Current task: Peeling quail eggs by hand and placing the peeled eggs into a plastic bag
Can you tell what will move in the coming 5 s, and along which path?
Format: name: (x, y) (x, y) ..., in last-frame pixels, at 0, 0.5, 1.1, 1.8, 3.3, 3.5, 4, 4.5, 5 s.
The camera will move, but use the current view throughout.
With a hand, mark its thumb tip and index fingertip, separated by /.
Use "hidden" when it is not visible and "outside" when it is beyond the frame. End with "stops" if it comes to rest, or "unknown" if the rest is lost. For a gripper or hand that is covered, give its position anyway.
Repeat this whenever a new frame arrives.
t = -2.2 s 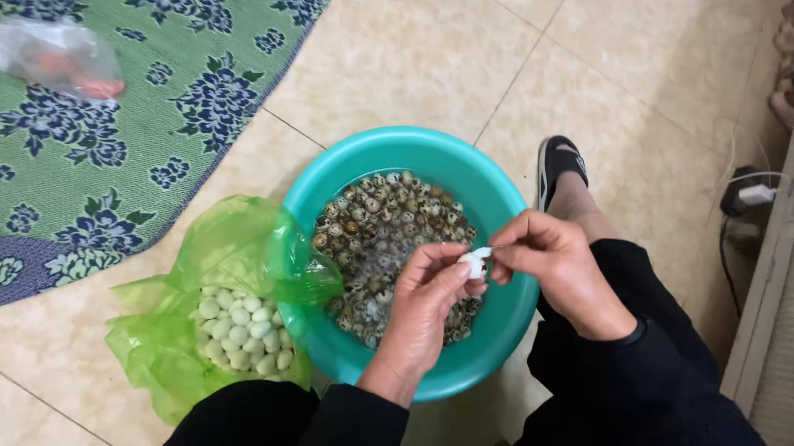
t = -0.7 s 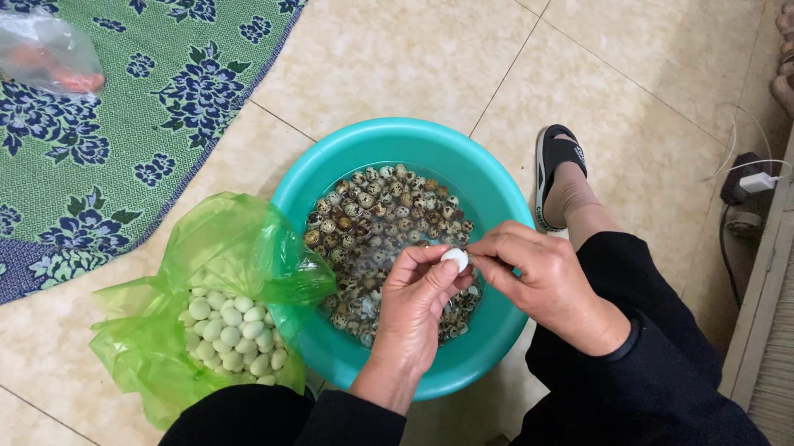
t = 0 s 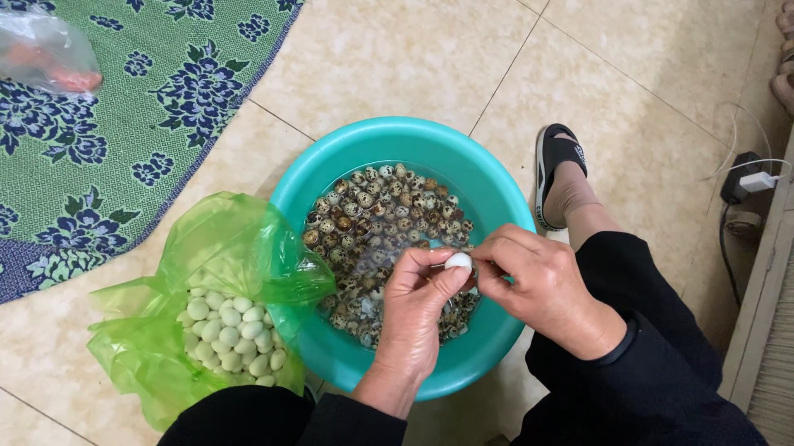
quail egg: (458, 264) (463, 264) (461, 264) (462, 264) (442, 256) (433, 251) (449, 259) (454, 261) (457, 262)
left hand: (459, 277)/(448, 260) (461, 276)/(458, 255) (467, 281)/(465, 253) (457, 271)/(450, 237) (434, 262)/(420, 226) (423, 257)/(414, 224) (445, 267)/(427, 230) (454, 271)/(433, 228) (451, 272)/(432, 225)
right hand: (486, 265)/(478, 256) (500, 257)/(496, 255) (488, 272)/(483, 261) (491, 267)/(483, 258) (527, 267)/(515, 263) (459, 319)/(444, 293) (472, 264)/(467, 253) (477, 265)/(473, 257) (486, 264)/(486, 264)

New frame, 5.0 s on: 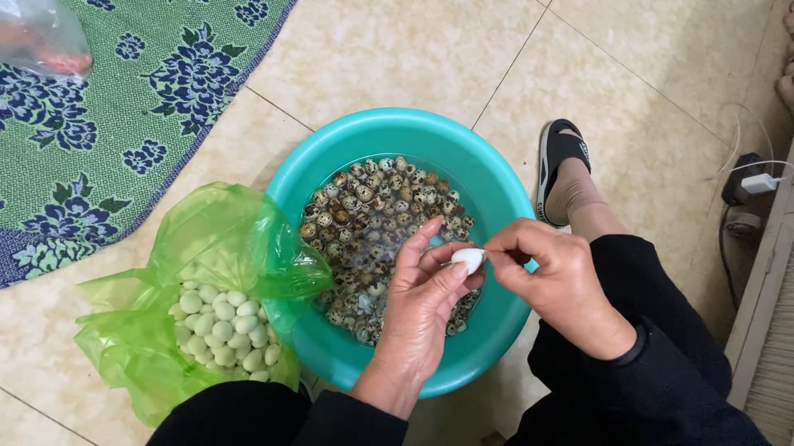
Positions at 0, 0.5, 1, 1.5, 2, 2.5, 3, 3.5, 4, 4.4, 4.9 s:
quail egg: (466, 260) (456, 273) (313, 327) hidden hidden hidden hidden hidden hidden hidden hidden
quail egg: hidden hidden hidden hidden hidden hidden hidden (411, 270) (473, 302) (473, 298) (433, 286)
left hand: (460, 271)/(441, 221) (453, 290)/(397, 217) (320, 332)/(232, 305) (304, 315)/(287, 277) (396, 303)/(393, 298) (373, 272)/(369, 267) (380, 270)/(371, 265) (399, 259)/(399, 246) (468, 312)/(452, 282) (474, 303)/(455, 273) (442, 302)/(423, 276)
right hand: (497, 262)/(496, 263) (507, 257)/(501, 258) (459, 295)/(465, 291) (447, 260)/(446, 263) (389, 272)/(403, 258) (387, 270)/(396, 259) (381, 284)/(387, 269) (408, 282)/(406, 267) (491, 309)/(493, 277) (493, 307)/(489, 295) (456, 289)/(453, 281)

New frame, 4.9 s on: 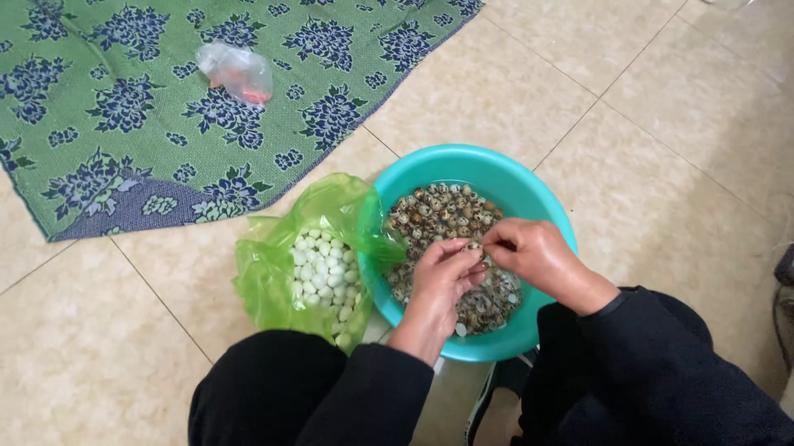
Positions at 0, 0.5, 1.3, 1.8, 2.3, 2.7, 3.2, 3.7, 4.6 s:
left hand: (479, 252)/(467, 244) (481, 248)/(474, 232) (473, 253)/(459, 219) (475, 260)/(469, 233) (469, 244)/(465, 223) (470, 245)/(465, 226) (475, 249)/(468, 230) (474, 241)/(468, 227) (472, 245)/(476, 232)

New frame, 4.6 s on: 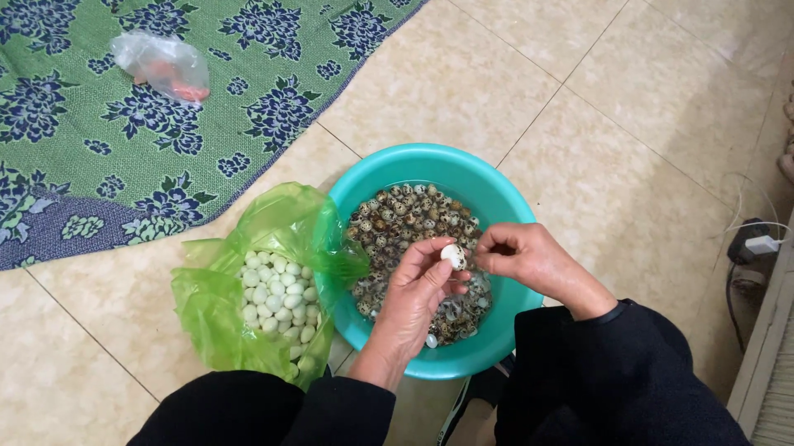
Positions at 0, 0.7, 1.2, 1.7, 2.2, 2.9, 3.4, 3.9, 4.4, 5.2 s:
quail egg: (453, 256) (457, 256) (452, 258) (463, 260) (465, 261) (446, 260) (447, 258) (435, 263) (429, 261) (295, 279)
left hand: (447, 260)/(451, 243) (448, 261)/(451, 246) (460, 268)/(452, 247) (461, 268)/(463, 246) (460, 267)/(455, 246) (456, 258)/(448, 253) (447, 263)/(446, 245) (430, 265)/(428, 250) (418, 263)/(415, 255) (307, 277)/(284, 273)
right hand: (483, 264)/(480, 261) (478, 259)/(479, 261) (486, 256)/(483, 257) (491, 262)/(475, 248) (483, 258)/(474, 251) (469, 262)/(463, 254) (489, 249)/(484, 240) (498, 246)/(494, 238) (502, 248)/(498, 237) (477, 280)/(468, 245)

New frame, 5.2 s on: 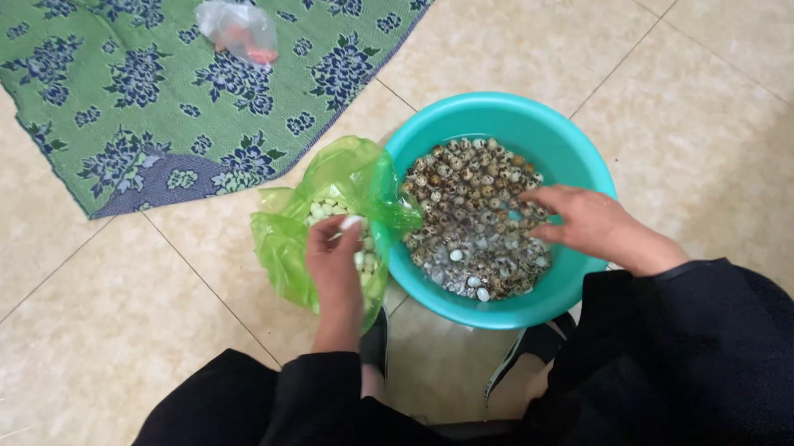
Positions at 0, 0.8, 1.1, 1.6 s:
left hand: (362, 222)/(342, 218) (471, 276)/(465, 266) (460, 257)/(460, 260) (505, 227)/(491, 211)
right hand: (534, 235)/(528, 200) (490, 218)/(490, 212) (477, 220)/(478, 207) (496, 209)/(497, 211)

